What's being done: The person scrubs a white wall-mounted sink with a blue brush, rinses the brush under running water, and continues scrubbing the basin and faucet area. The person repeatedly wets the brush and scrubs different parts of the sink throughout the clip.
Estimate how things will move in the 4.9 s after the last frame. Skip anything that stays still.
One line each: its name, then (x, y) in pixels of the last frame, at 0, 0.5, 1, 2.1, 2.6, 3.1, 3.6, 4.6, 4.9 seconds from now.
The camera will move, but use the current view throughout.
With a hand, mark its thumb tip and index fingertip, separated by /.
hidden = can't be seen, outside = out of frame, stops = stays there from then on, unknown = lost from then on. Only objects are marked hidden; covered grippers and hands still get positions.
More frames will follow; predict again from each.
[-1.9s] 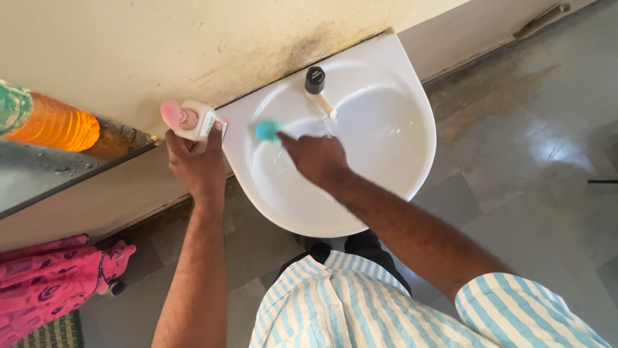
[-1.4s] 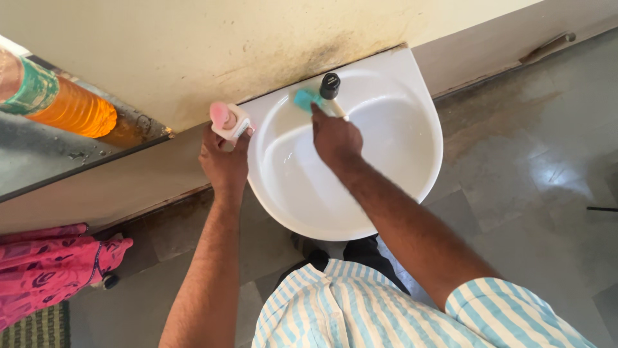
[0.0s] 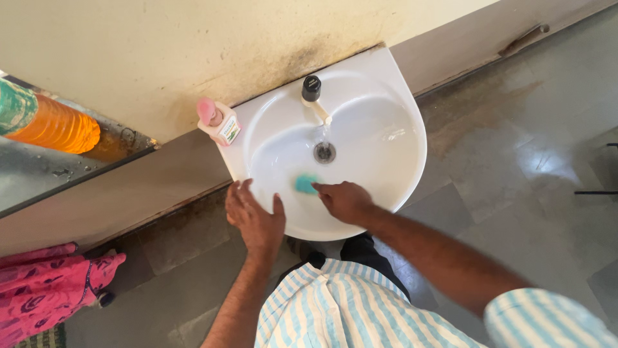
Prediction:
teal scrub brush: (307, 185) (317, 186) (343, 168) (390, 146) (392, 135) (375, 124) (340, 148) (328, 144) (326, 143)
left hand: (277, 197)/(248, 178) (321, 196)/(307, 178) (329, 170)/(321, 164) (321, 138)/(329, 124) (345, 124)/(349, 116) (337, 133)/(338, 131) (351, 153)/(357, 156) (327, 171)/(323, 176) (326, 170)/(322, 174)
right hand: (324, 194)/(316, 184) (332, 199)/(322, 189) (362, 175)/(356, 177) (407, 144)/(393, 141) (405, 135)/(392, 131) (394, 127)/(382, 124) (359, 139)/(352, 138) (358, 167)/(347, 167) (369, 164)/(354, 163)

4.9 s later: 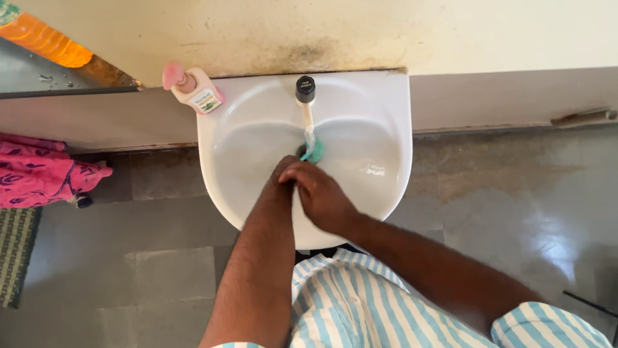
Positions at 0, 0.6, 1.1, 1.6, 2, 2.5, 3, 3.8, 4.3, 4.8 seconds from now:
teal scrub brush: (312, 151) (308, 162) (321, 155) (302, 169) (284, 155) (336, 166) (274, 204) (322, 197) (316, 176) (263, 196)
left hand: (301, 176)/(298, 179) (300, 172)/(297, 174) (307, 175)/(302, 180) (301, 179)/(296, 188) (280, 171)/(289, 172) (288, 195)/(297, 188) (254, 206)/(255, 179) (250, 203)/(259, 180) (245, 194)/(249, 172) (228, 181)/(223, 151)
right hand: (296, 188)/(280, 181) (321, 135)/(312, 138) (291, 170)/(278, 178) (312, 157)/(305, 161) (291, 167)/(286, 165) (355, 179)/(345, 170) (289, 214)/(285, 205) (327, 205)/(329, 200) (323, 189)/(326, 192) (272, 203)/(272, 197)

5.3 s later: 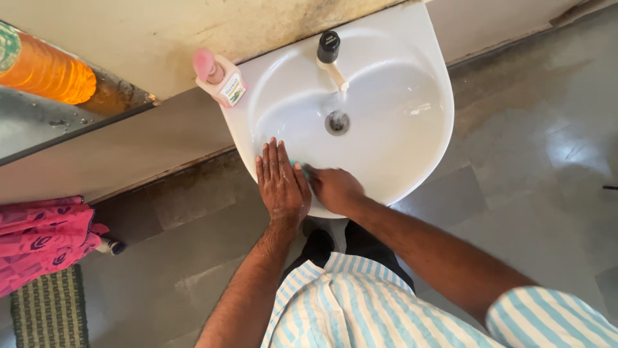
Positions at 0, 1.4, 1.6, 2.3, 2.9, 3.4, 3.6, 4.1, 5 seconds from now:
teal scrub brush: (301, 168) (392, 118) (352, 143) (388, 136) (384, 125) (315, 114) (327, 118) (389, 102) (421, 99)
left hand: (294, 166)/(279, 144) (308, 175)/(299, 167) (306, 174)/(298, 166) (305, 173)/(298, 165) (350, 40)/(318, 44) (333, 55)/(336, 49) (330, 57)/(338, 44) (328, 62)/(341, 44) (349, 57)/(335, 32)
right hand: (310, 170)/(304, 161) (403, 125)/(394, 119) (370, 138)/(370, 137) (399, 138)/(392, 132) (393, 132)/(391, 135) (331, 134)/(323, 114) (330, 136)/(328, 117) (398, 123)/(395, 103) (419, 122)/(426, 107)

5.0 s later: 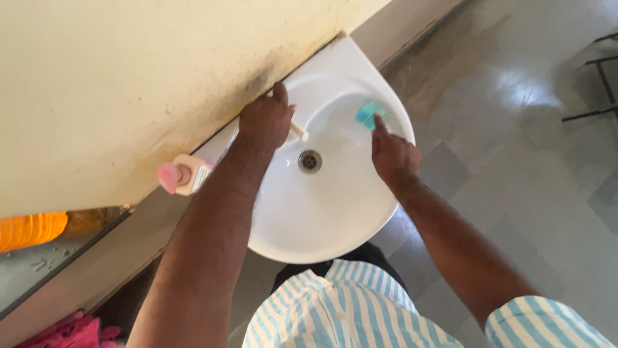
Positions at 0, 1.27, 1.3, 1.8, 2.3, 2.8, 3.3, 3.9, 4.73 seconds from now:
teal scrub brush: (370, 115) (339, 77) (335, 71) (301, 100) (316, 107) (338, 96) (305, 126) (338, 95) (331, 98)
left hand: (293, 110)/(272, 93) (292, 114)/(268, 101) (292, 114)/(267, 100) (289, 116)/(269, 95) (281, 113)/(272, 95) (281, 122)/(271, 96) (279, 123)/(267, 92) (272, 120)/(263, 87) (275, 121)/(264, 80)
right hand: (377, 136)/(377, 120) (340, 91)/(331, 75) (340, 89)/(334, 71) (325, 107)/(313, 89) (330, 121)/(327, 103) (334, 126)/(344, 109) (318, 131)/(325, 115) (334, 122)/(343, 108) (325, 121)/(333, 105)

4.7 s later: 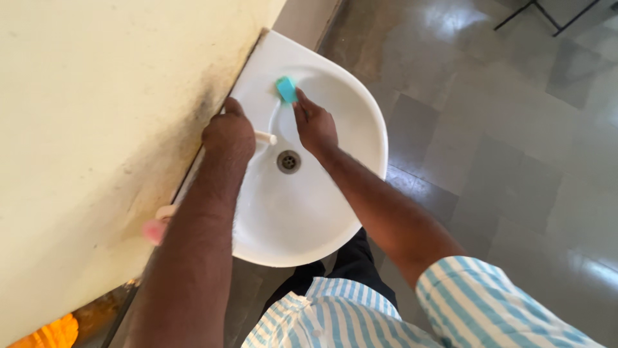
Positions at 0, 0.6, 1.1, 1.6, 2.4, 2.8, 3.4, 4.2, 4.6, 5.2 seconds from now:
teal scrub brush: (287, 90) (276, 129) (282, 123) (299, 93) (305, 96) (311, 122) (291, 196) (323, 183) (301, 217) (319, 205)
left hand: (245, 134)/(218, 100) (249, 135)/(224, 106) (248, 133)/(227, 111) (248, 133)/(227, 107) (246, 133)/(222, 99) (248, 132)/(228, 108) (248, 132)/(221, 102) (295, 222)/(289, 215) (298, 222)/(294, 213) (300, 220)/(294, 216)
right hand: (291, 113)/(292, 96) (285, 145)/(286, 130) (286, 139)/(285, 129) (296, 114)/(294, 104) (315, 121)/(311, 105) (323, 126)/(319, 117) (307, 197)/(300, 189) (337, 179)/(331, 176) (318, 212)/(315, 213) (331, 206)/(320, 196)

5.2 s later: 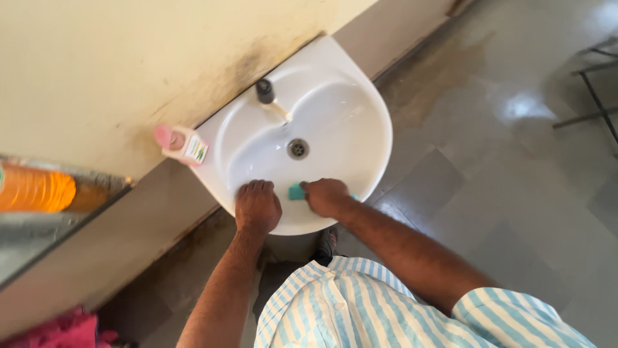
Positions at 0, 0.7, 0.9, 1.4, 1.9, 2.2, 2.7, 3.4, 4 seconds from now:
teal scrub brush: (297, 192) (288, 192) (317, 175) (331, 167) (317, 169) (288, 196) (315, 201) (289, 193) (297, 189)
left hand: (272, 194)/(270, 190) (266, 200)/(265, 183) (264, 201)/(263, 186) (265, 205)/(256, 186) (267, 208)/(256, 184) stops
right hand: (307, 197)/(303, 186) (301, 200)/(305, 197) (328, 188)/(331, 187) (341, 171)/(342, 170) (333, 176)/(333, 175) (306, 196)/(307, 194) (329, 197)/(333, 194) (305, 196)/(306, 194) (310, 196)/(312, 195)

